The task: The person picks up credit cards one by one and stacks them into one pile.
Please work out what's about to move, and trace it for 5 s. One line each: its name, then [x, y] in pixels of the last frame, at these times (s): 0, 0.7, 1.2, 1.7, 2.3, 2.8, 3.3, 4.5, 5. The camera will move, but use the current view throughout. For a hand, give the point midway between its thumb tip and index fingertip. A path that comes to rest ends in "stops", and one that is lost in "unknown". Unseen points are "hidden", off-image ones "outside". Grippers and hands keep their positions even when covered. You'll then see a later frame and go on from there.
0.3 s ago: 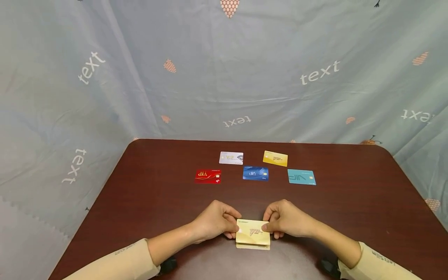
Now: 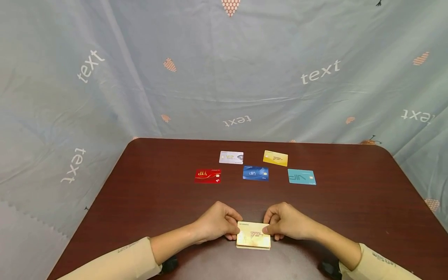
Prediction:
left hand: [233, 226] [233, 229] [231, 230] [231, 230] [231, 222] [230, 200] [232, 182] [236, 160] [237, 166]
right hand: [254, 228] [253, 230] [254, 231] [253, 231] [256, 222] [264, 205] [267, 190] [260, 163] [258, 167]

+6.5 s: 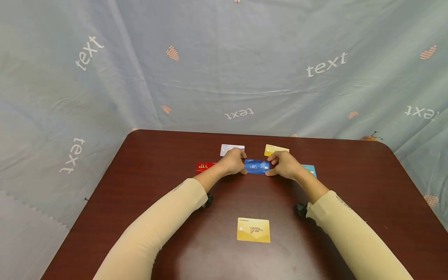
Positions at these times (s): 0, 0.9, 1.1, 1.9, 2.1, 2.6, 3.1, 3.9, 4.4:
dark blue VIP card: [257, 166] [257, 166] [256, 167] [256, 168] [255, 170] [256, 173] [257, 175] [257, 185] [256, 194]
left hand: [237, 165] [236, 165] [235, 165] [234, 165] [234, 166] [235, 169] [235, 171] [236, 180] [235, 190]
right hand: [257, 167] [257, 165] [258, 164] [257, 165] [257, 167] [258, 169] [259, 172] [260, 181] [259, 190]

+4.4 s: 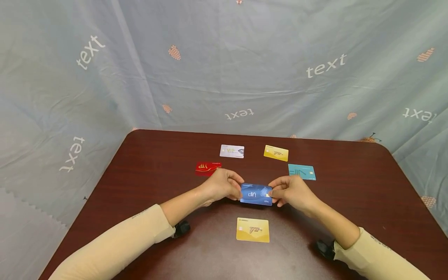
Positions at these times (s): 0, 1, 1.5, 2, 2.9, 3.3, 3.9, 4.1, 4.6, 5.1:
dark blue VIP card: [256, 194] [255, 215] [253, 222] [254, 227] stops
left hand: [234, 190] [233, 209] [232, 216] [232, 221] [231, 223] [232, 223] [232, 223] [232, 223] [230, 218] [217, 192]
right hand: [258, 190] [256, 209] [255, 217] [254, 221] [254, 224] [254, 224] [253, 224] [253, 224] [254, 212] [254, 194]

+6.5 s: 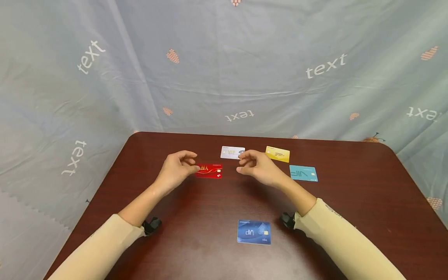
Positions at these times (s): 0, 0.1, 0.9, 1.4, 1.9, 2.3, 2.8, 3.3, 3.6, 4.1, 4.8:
left hand: [189, 161] [188, 161] [188, 163] [191, 167] [191, 169] [191, 169] [191, 169] [191, 169] [192, 168] [193, 167] [196, 172]
right hand: [229, 164] [227, 163] [211, 166] [211, 169] [210, 170] [211, 170] [211, 170] [211, 170] [211, 169] [214, 168] [218, 172]

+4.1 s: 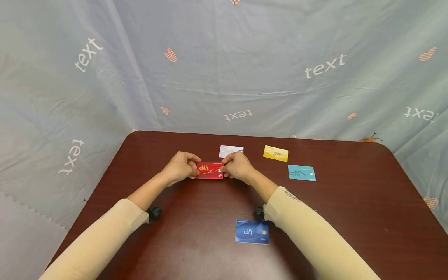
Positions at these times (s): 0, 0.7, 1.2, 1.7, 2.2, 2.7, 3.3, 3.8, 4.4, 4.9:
red VIP card: [210, 170] [214, 176] [220, 182] [225, 185] [232, 190] [238, 199] [245, 207] [249, 215] [252, 224] [252, 229]
left hand: [191, 166] [195, 171] [200, 175] [204, 179] [211, 184] [217, 190] [223, 199] [229, 208] [233, 216] [232, 222]
right hand: [212, 167] [217, 172] [222, 178] [228, 181] [235, 186] [241, 194] [247, 201] [252, 211] [254, 219] [254, 223]

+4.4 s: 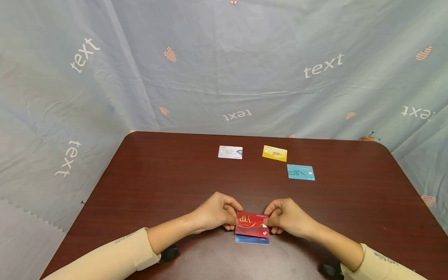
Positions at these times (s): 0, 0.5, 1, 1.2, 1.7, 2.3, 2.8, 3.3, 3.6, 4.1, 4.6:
left hand: [232, 217] [232, 222] [232, 223] [231, 223] [231, 223] [231, 223] [232, 220] [237, 192] [245, 182] [263, 168] [272, 161]
right hand: [254, 219] [254, 223] [255, 224] [254, 225] [254, 227] [254, 226] [254, 225] [272, 204] [284, 192] [299, 179] [304, 169]

